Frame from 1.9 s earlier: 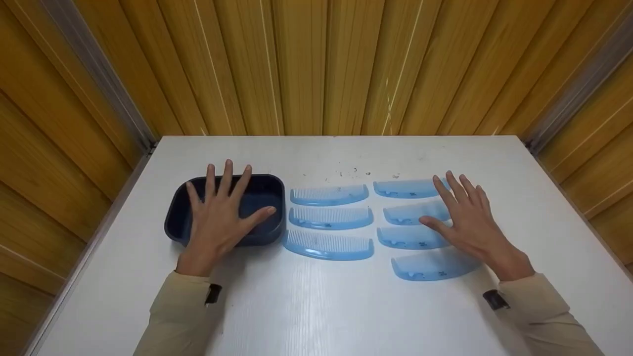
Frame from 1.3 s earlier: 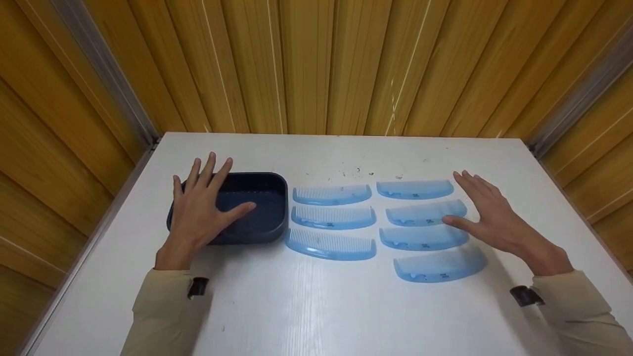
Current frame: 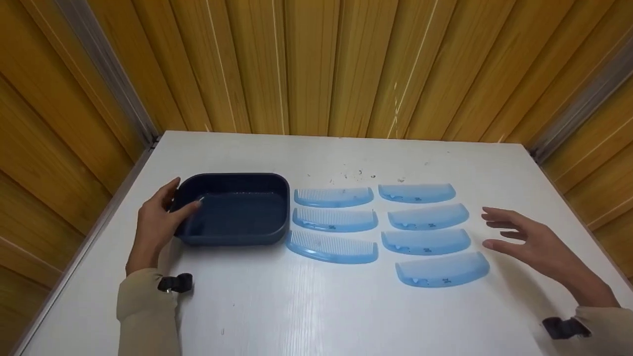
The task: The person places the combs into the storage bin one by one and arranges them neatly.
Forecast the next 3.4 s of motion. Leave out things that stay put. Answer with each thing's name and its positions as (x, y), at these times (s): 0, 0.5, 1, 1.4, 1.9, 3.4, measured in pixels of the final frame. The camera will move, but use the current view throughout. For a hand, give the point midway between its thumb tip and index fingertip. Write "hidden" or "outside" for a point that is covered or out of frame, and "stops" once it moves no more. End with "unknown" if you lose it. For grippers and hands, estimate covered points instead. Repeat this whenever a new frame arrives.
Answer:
translucent blue plastic comb: (443, 272) (443, 272) (443, 272) (443, 272) (442, 271) (438, 255)
left hand: (193, 193) (184, 198) stops
right hand: (489, 230) (487, 232) (489, 243) (483, 260) (478, 269) (481, 254)

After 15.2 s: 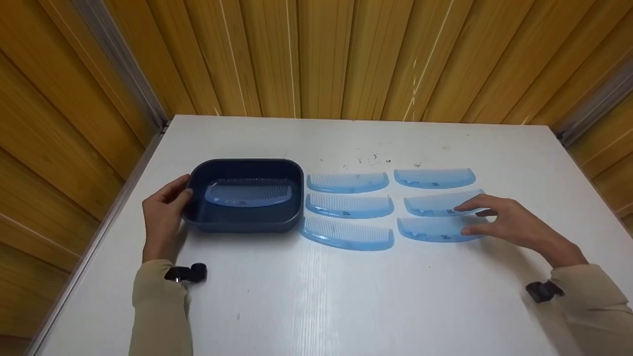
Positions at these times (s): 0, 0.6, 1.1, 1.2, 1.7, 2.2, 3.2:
translucent blue plastic comb: (443, 229) (443, 229) (444, 230) (444, 230) (446, 231) (446, 231) (421, 216)
right hand: (465, 226) (476, 229) (480, 233) (479, 235) (480, 235) (487, 230) (462, 215)

